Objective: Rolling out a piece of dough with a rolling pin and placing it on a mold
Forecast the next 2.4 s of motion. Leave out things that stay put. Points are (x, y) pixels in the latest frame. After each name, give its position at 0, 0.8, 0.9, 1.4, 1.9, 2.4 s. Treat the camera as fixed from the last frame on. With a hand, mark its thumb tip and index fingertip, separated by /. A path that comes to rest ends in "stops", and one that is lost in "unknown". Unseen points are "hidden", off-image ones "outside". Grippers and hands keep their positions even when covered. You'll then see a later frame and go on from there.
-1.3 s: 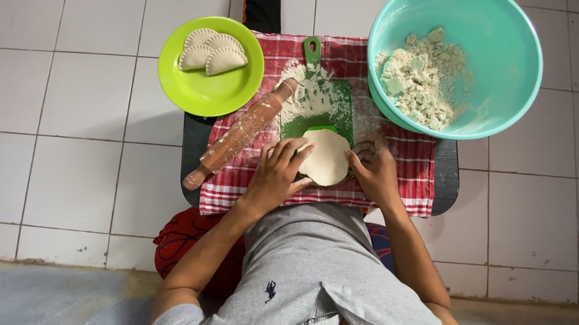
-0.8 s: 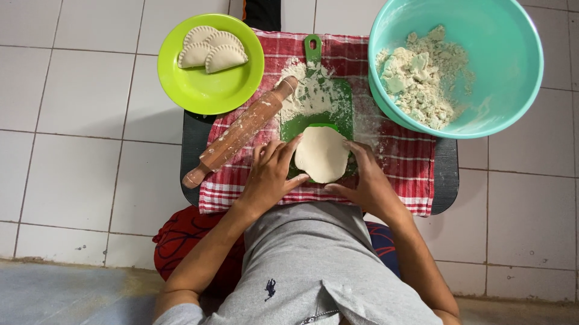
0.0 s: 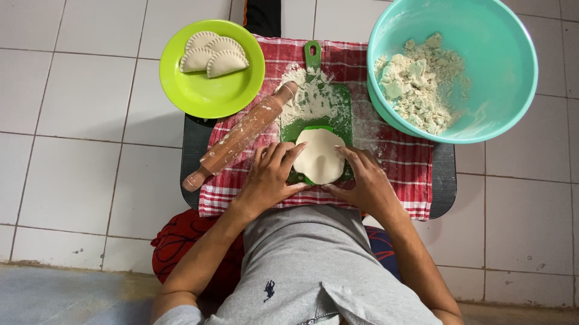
flat round dough wrapper: (319, 156) (318, 141) (317, 137) hidden hidden hidden
bright green dumpling mold: (318, 155) (319, 146) (317, 144) (319, 125) stops
left hand: (304, 185)/(305, 143) (311, 175)/(305, 149) (312, 168)/(308, 149) (309, 113)/(306, 103) stops
right hand: (328, 186)/(336, 147) (331, 173)/(334, 151) (328, 167)/(333, 148) (333, 116)/(331, 107) (329, 116)/(327, 108) (328, 114)/(326, 107)

